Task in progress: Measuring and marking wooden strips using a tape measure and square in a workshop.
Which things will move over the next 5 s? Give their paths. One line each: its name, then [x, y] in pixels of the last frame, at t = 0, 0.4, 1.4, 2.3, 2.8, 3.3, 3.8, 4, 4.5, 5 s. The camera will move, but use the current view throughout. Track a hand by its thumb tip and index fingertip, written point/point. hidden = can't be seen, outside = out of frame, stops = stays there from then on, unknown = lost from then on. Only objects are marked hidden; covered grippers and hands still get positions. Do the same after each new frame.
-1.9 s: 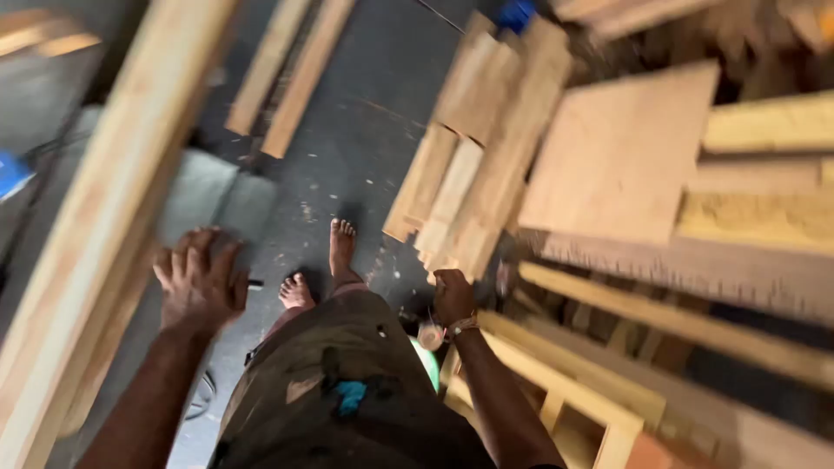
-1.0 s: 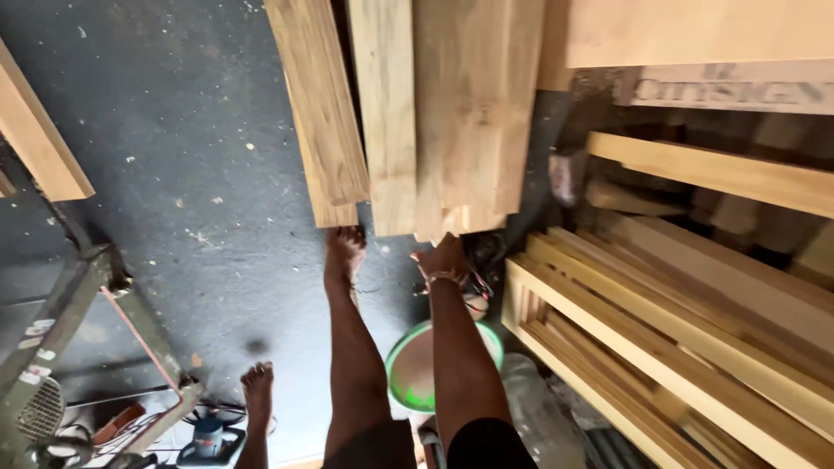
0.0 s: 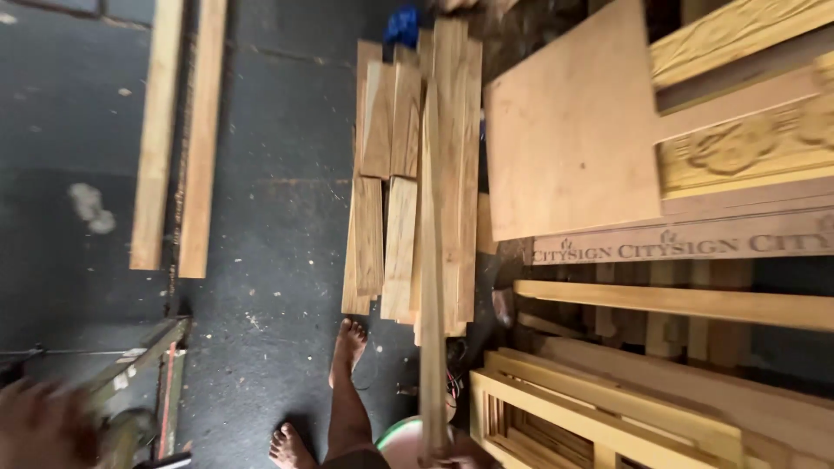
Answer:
long tan wooden strip with dark grain: [431, 248] [424, 341] outside outside outside outside outside outside outside outside
slim white pen: hidden hidden outside outside [75, 459] outside outside outside outside outside
left hand: [209, 451]/[198, 417] [422, 395]/[403, 391] outside unknown
right hand: [430, 467]/[430, 454] [405, 449]/[395, 467] outside outside outside/[86, 451] outside outside outside outside outside

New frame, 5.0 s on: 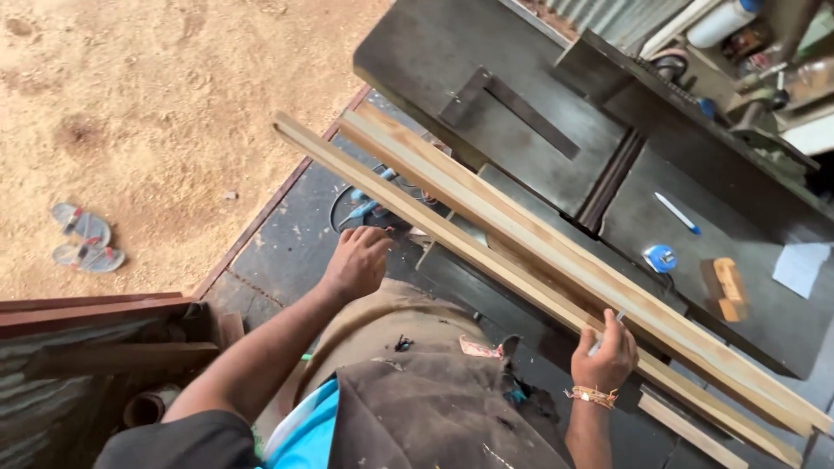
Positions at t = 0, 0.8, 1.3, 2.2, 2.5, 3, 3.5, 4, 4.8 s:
long tan wooden strip with dark grain: [515, 278] [506, 280] [503, 277] [492, 275] [489, 271] [489, 272] [493, 275] [462, 288] [478, 298]
slim white pen: [607, 332] [543, 300] [542, 296] [546, 302] [546, 297] [547, 297] [548, 294] [535, 312] [581, 320]
left hand: [382, 259]/[394, 245] [367, 188]/[375, 193] [365, 191]/[370, 194] [329, 177]/[347, 175] [329, 178]/[343, 177] [323, 166]/[326, 166] [340, 177]/[345, 173] [324, 203]/[320, 194] [325, 221]/[319, 211]
right hand: [582, 324]/[603, 310] [530, 300]/[536, 281] [529, 295]/[536, 278] [533, 297]/[538, 281] [534, 296]/[538, 280] [535, 293]/[539, 278] [536, 292]/[541, 277] [507, 321]/[526, 293] [563, 360]/[563, 310]

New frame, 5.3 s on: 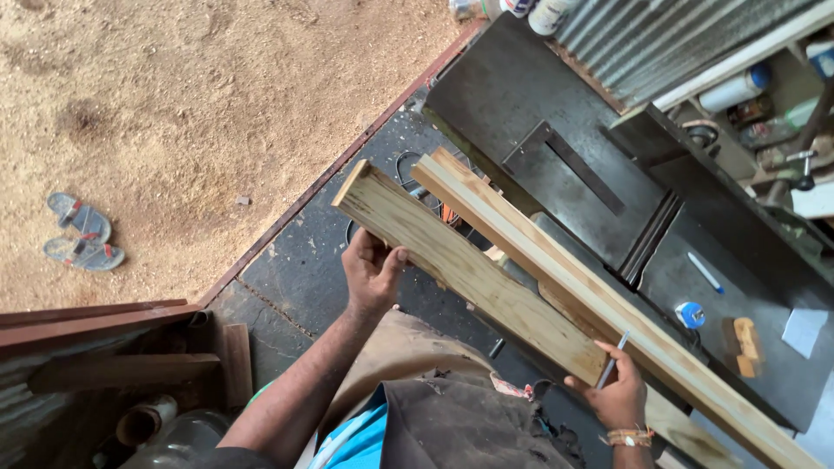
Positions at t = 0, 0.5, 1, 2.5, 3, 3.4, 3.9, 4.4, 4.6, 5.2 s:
long tan wooden strip with dark grain: [541, 332] [547, 331] [544, 336] [563, 341] [539, 315] [553, 334] [558, 334] [551, 328] [549, 326] [546, 337]
slim white pen: [611, 362] [617, 368] [611, 372] [586, 344] [585, 340] [583, 351] [607, 378] [637, 389] [662, 411] [629, 392]
left hand: [402, 250]/[397, 233] [383, 231]/[385, 214] [358, 218]/[379, 217] [374, 302]/[392, 308] [485, 291]/[509, 268] [512, 319]/[516, 291] [506, 313]/[506, 295] [509, 314]/[518, 294] [515, 323]/[517, 292] [513, 332]/[532, 315]
right hand: [566, 379]/[597, 346] [566, 363]/[604, 350] [571, 358]/[599, 359] [536, 346]/[581, 332] [539, 341]/[580, 331] [544, 354]/[578, 344] [600, 359]/[595, 350] [625, 375]/[616, 371] [653, 396]/[644, 391] [616, 397]/[630, 383]

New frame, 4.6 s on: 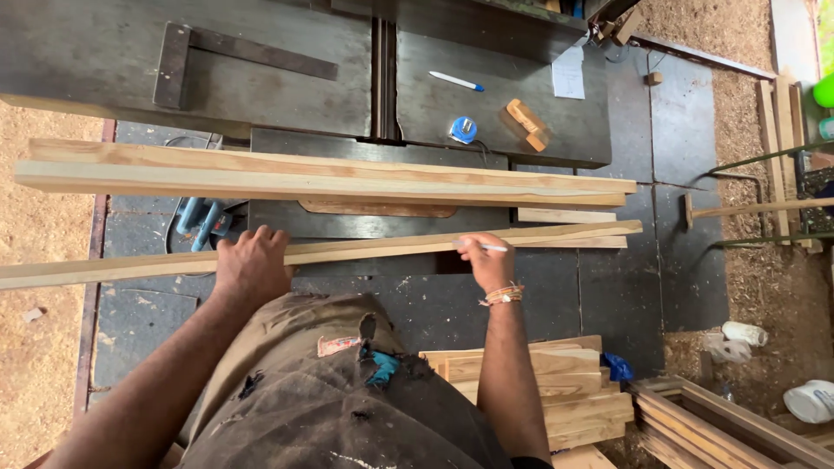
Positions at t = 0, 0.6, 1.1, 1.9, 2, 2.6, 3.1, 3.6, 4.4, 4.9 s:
long tan wooden strip with dark grain: [332, 250] [343, 260] [342, 264] [346, 209] [346, 212] [370, 217] [371, 208] [394, 224] [408, 224] [417, 238]
slim white pen: [483, 246] [444, 253] [448, 257] [454, 206] [454, 187] [452, 179] [456, 190] [473, 223] [569, 245] [608, 255]
left hand: [292, 273]/[278, 242] [308, 279]/[320, 249] [310, 280]/[321, 247] [318, 231]/[324, 182] [329, 230]/[332, 156] [332, 222]/[333, 157] [338, 230]/[327, 171] [386, 254]/[376, 177] [382, 217]/[376, 173] [391, 215]/[386, 173]
right hand: [470, 240]/[462, 240] [439, 264]/[438, 246] [438, 270]/[438, 250] [431, 221]/[447, 193] [430, 229]/[445, 178] [427, 230]/[442, 169] [420, 223]/[446, 168] [445, 246]/[477, 202] [605, 218]/[590, 214] [612, 249]/[597, 227]

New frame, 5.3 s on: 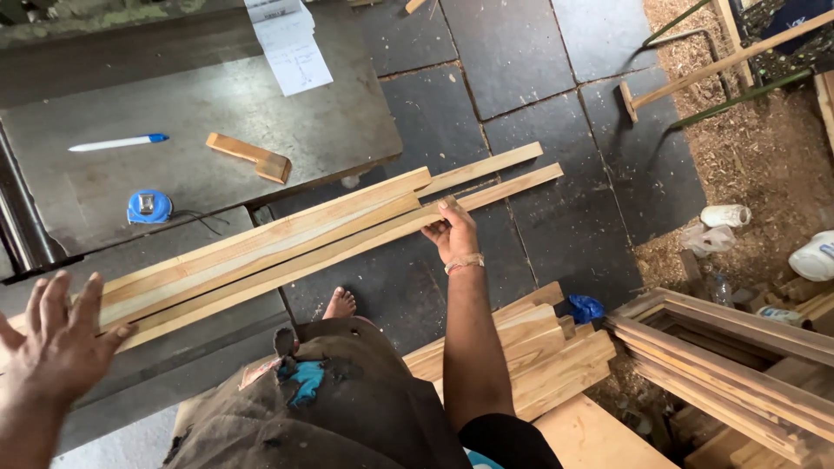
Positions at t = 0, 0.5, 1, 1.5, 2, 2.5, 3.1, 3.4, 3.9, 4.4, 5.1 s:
long tan wooden strip with dark grain: [156, 328] [146, 334] [157, 347] [157, 338] [155, 331] [153, 327] [149, 326] [149, 326] [155, 331] [170, 338] [168, 324]
long wooden strip with orange grain: [137, 283] [137, 283] [137, 283] [137, 283] [135, 283] [130, 266] [130, 285] [129, 286] [131, 290] [134, 275] [134, 275]
left hand: [130, 323]/[94, 276] [151, 348]/[104, 303] [133, 366]/[110, 327] [151, 303]/[119, 262] [139, 262]/[136, 260] [152, 253]/[134, 250] [157, 298]/[133, 276] [168, 317]/[130, 276] [160, 318]/[119, 277] [167, 371]/[171, 327] [159, 355]/[141, 316]
right hand: [444, 204]/[440, 199] [393, 216]/[393, 206] [408, 260]/[401, 227] [402, 245]/[402, 225] [401, 238]/[401, 219] [400, 231]/[399, 218] [412, 219]/[408, 211] [413, 219]/[411, 212] [417, 222]/[409, 213] [420, 258]/[415, 219] [423, 228]/[413, 216]

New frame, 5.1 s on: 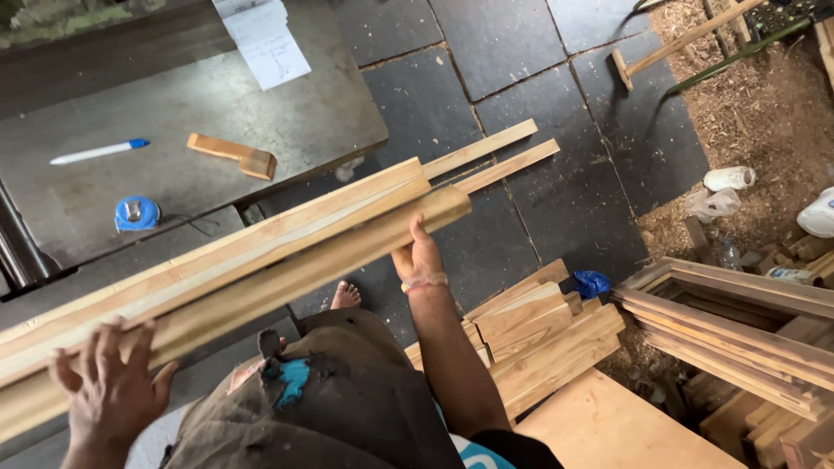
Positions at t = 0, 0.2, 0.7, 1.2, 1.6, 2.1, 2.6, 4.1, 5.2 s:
long tan wooden strip with dark grain: [176, 332] [167, 335] [166, 326] [160, 316] [184, 302] [179, 303] [100, 353] hidden hidden
long pale whitish wooden strip: [150, 300] [150, 300] [157, 303] [150, 298] [161, 294] [108, 320] [50, 348] hidden hidden
long wooden strip with orange grain: [143, 281] [143, 281] [148, 285] [141, 279] [150, 278] [98, 303] [42, 328] hidden hidden
slim white pen: hidden hidden hidden [437, 219] [211, 252] [231, 221] [227, 251] hidden hidden
left hand: [171, 365]/[149, 327] [177, 343]/[124, 293] [174, 337]/[130, 273] [190, 325]/[139, 266] [207, 316]/[173, 257] [122, 350]/[96, 278] [113, 363]/[79, 296] [434, 200]/[429, 198] [423, 166]/[422, 148]
right hand: [420, 218]/[409, 206] [404, 207]/[395, 204] [397, 205]/[391, 205] [398, 200]/[464, 201] [220, 318]/[172, 229] [261, 289]/[211, 226] [229, 317]/[201, 245] [438, 301]/[442, 302] [446, 247]/[445, 254]

